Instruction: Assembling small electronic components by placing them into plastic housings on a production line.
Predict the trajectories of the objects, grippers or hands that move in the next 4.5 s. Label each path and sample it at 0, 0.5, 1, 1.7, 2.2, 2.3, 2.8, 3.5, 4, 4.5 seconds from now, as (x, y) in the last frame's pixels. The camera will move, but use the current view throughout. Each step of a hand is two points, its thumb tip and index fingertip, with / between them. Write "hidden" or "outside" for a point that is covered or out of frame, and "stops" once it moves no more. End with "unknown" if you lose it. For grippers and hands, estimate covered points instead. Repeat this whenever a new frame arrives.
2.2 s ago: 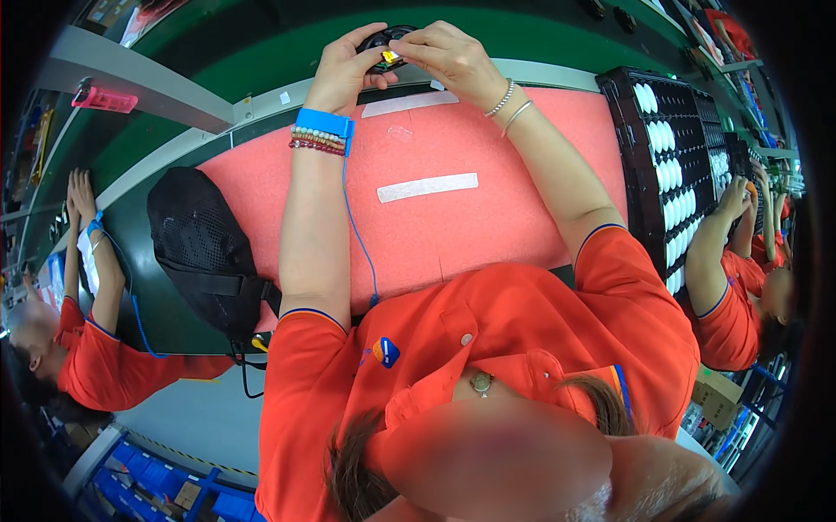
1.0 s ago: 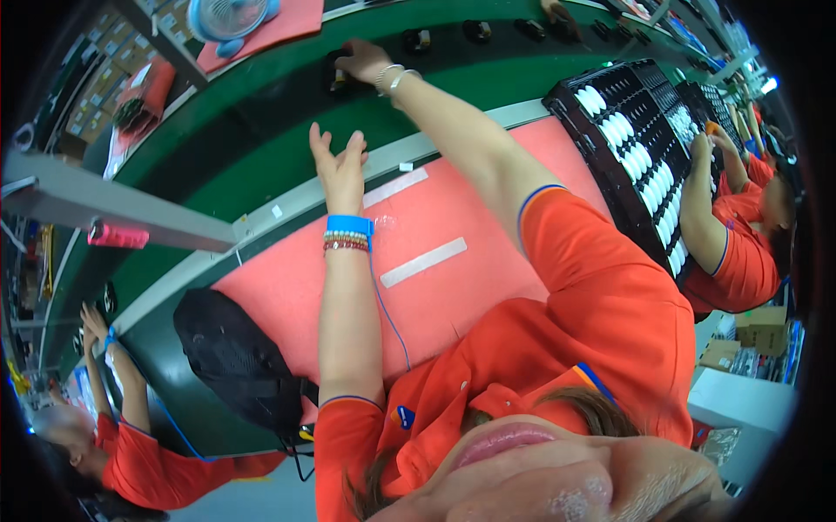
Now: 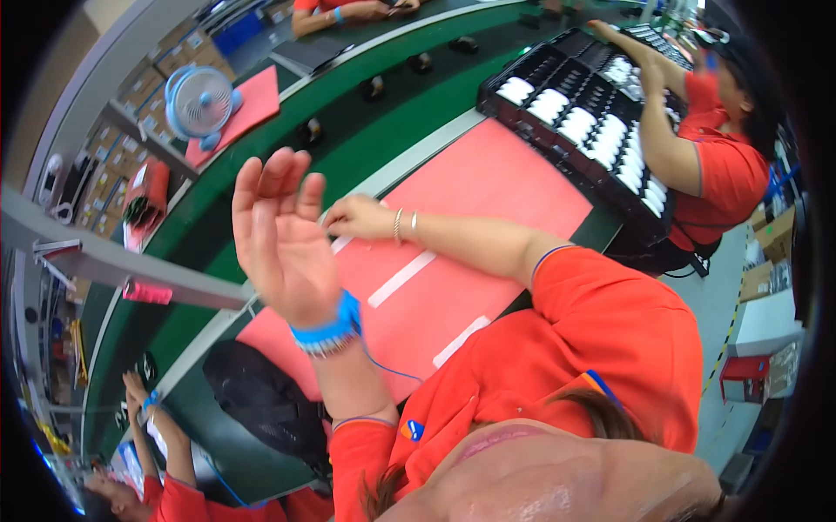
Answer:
left hand: (253, 223)/(243, 169) outside/(172, 467) (311, 501)/(163, 404) outside/(193, 448) (235, 218)/(248, 183) (245, 210)/(254, 180) (285, 188)/(260, 166) (334, 189)/(308, 149) (325, 181)/(296, 144) (327, 266)/(338, 235)
right hand: (329, 233)/(324, 228) (334, 235)/(329, 233) (342, 236)/(338, 234) (338, 240)/(333, 239) (333, 241)/(327, 240) (336, 243)/(330, 241) (333, 245)/(328, 244) (324, 187)/(316, 195) (324, 170)/(317, 178) (314, 252)/(330, 257)

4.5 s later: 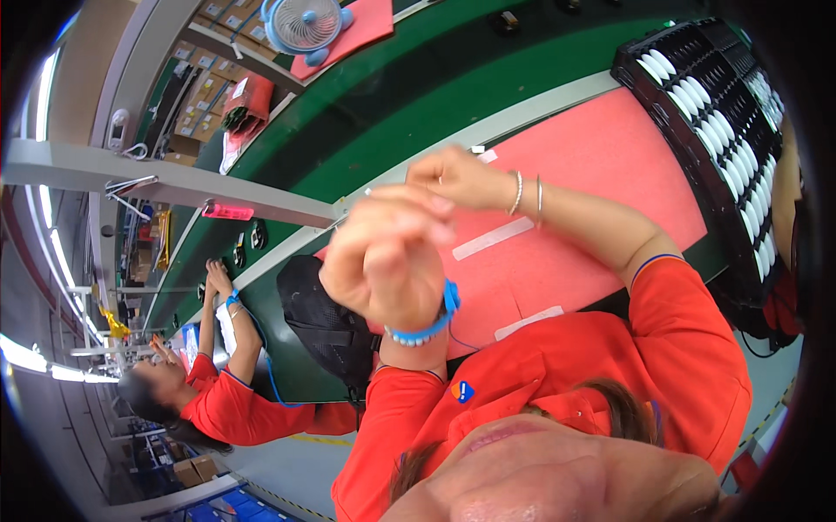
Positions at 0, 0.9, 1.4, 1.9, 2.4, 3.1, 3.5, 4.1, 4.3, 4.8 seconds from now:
left hand: (385, 244)/(404, 213) (385, 396)/(405, 376) (318, 458)/(347, 459) (300, 419)/(243, 415) (272, 426)/(206, 377) (296, 518)/(187, 444) (292, 449)/(185, 342) (339, 147)/(357, 94) (351, 133)/(371, 90) (442, 196)/(415, 171)
right hand: (406, 191)/(423, 197) (426, 255)/(424, 251) (430, 257)/(431, 252) (431, 252)/(431, 246) stops

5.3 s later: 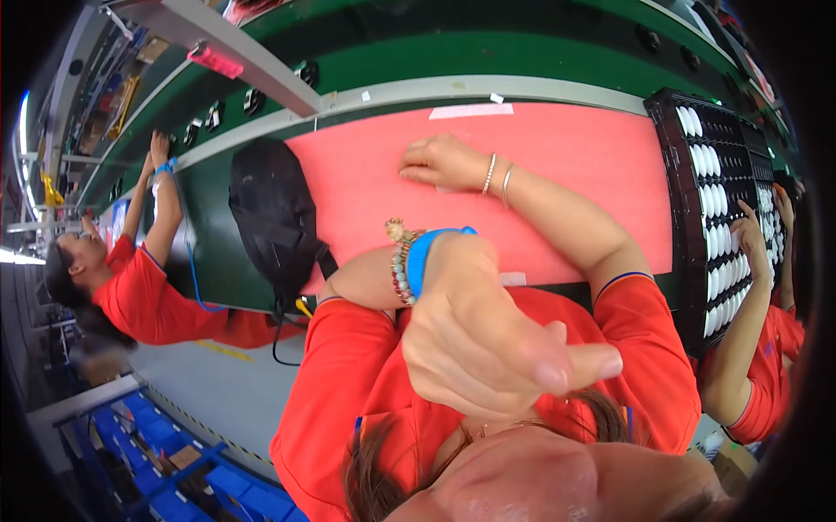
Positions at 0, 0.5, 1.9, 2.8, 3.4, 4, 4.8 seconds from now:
left hand: (544, 353)/(532, 345) (605, 374)/(589, 361) (518, 203)/(522, 205) (609, 407)/(620, 386) (457, 472)/(518, 511) (599, 440)/(644, 390) (209, 170)/(203, 108)
right hand: (408, 177)/(407, 172) (406, 171)/(407, 168) (405, 175)/(408, 171) (411, 174)/(413, 171) (402, 176)/(400, 176) (399, 182)/(400, 177) (413, 143)/(409, 140)

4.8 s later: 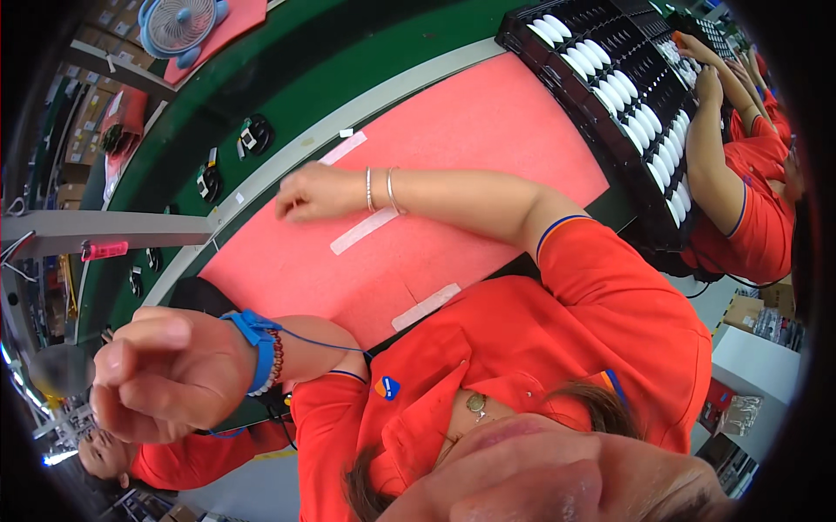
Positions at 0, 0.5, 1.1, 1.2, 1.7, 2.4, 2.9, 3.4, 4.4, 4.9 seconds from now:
black plastic housing with circuit board and battery: (255, 134) (255, 134) (255, 134) (255, 134) (255, 134) (255, 134) (286, 96) (264, 143) (223, 142) (223, 146)
left hand: (124, 415)/(95, 391) (191, 141)/(211, 139) (247, 147)/(256, 150) (258, 143)/(267, 149) (303, 136)/(308, 139) (325, 144)/(325, 138) (355, 144)/(358, 140) (290, 142)/(276, 118) (262, 136)/(249, 124) (262, 138)/(244, 125)
right hand: (291, 221)/(287, 219) (282, 237)/(301, 225) (306, 252)/(311, 241) (298, 249)/(306, 237) (437, 117)/(427, 111) (450, 153)/(440, 148) (312, 94)/(325, 71) (307, 135)/(266, 131) (296, 153)/(283, 131) (295, 150)/(278, 142)

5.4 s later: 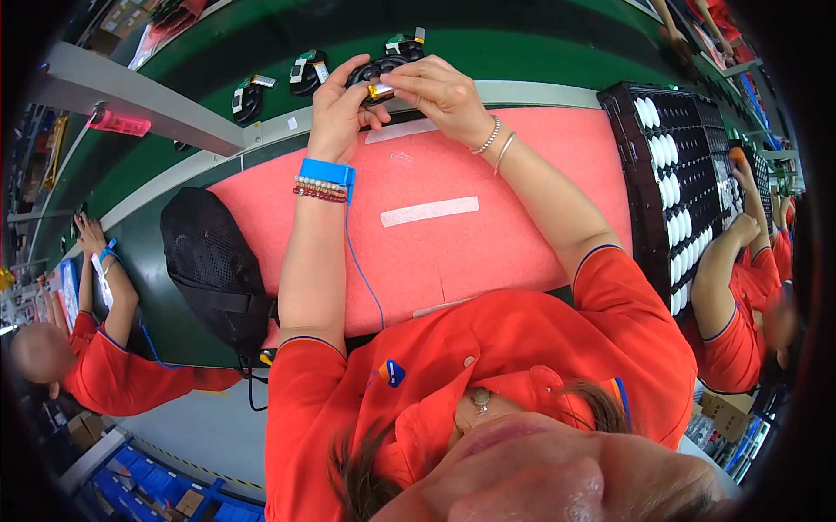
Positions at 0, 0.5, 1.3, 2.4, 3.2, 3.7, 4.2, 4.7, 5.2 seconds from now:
black plastic housing with circuit board and battery: (376, 78) (377, 82) (385, 23) hidden (575, 7) stops
black plastic housing with circuit board and battery: (406, 50) (406, 50) (406, 50) (395, 68) (334, 61) (365, 68) (361, 84) (358, 75) (430, 3)
left hand: (367, 84)/(370, 60) (365, 88)/(369, 64) (380, 79)/(362, 59) (354, 69)/(336, 48) (343, 77)/(331, 56) (360, 76)/(354, 50) (355, 84)/(361, 62) (362, 83)/(347, 55) (386, 85)/(347, 56)
right hand: (402, 92)/(388, 77) (401, 96)/(387, 84) (397, 21)/outside (428, 71)/(402, 43) (378, 99)/(371, 85) (404, 88)/(385, 78) (396, 92)/(378, 77) (379, 86)/(376, 59) (421, 1)/outside

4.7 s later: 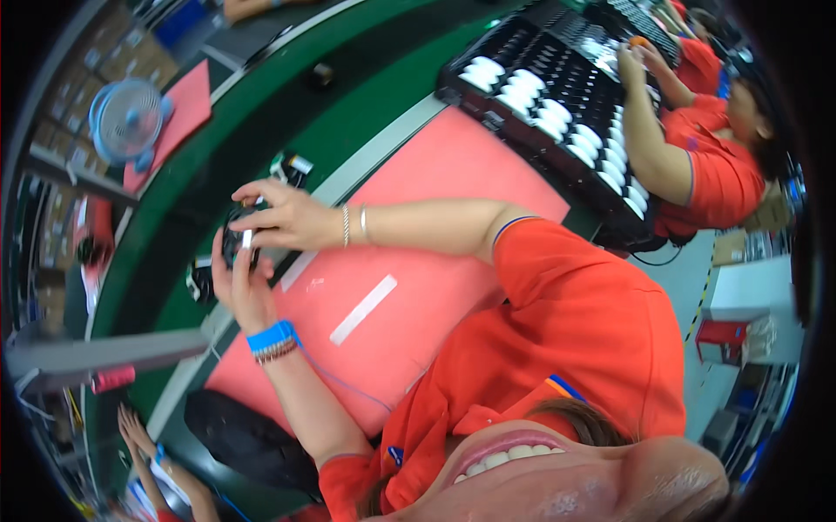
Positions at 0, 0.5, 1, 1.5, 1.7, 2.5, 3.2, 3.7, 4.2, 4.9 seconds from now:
black plastic housing with circuit board and battery: (243, 235) (266, 121) (275, 121) (287, 100) (287, 100) (287, 100) hidden hidden hidden hidden
black plastic housing with circuit board and battery: (290, 171) (290, 171) (290, 171) (297, 140) (276, 208) (271, 214) (243, 244) (240, 262) (241, 264) (265, 126)
left hand: (244, 246)/(224, 228) (266, 230)/(227, 224) (268, 236)/(251, 224) (260, 236)/(246, 222) (243, 237)/(224, 219) (247, 235)/(249, 232) (250, 239)/(231, 221) (253, 239)/(244, 219) (249, 242)/(239, 225) (269, 223)/(255, 208)
right hand: (256, 241)/(239, 223) (251, 134)/(255, 109) (277, 146)/(285, 122) (320, 151)/(306, 127) (303, 207)/(264, 198) (269, 221)/(266, 209) (285, 240)/(263, 244) (289, 234)/(266, 231) (281, 238)/(255, 226) (271, 101)/(274, 96)

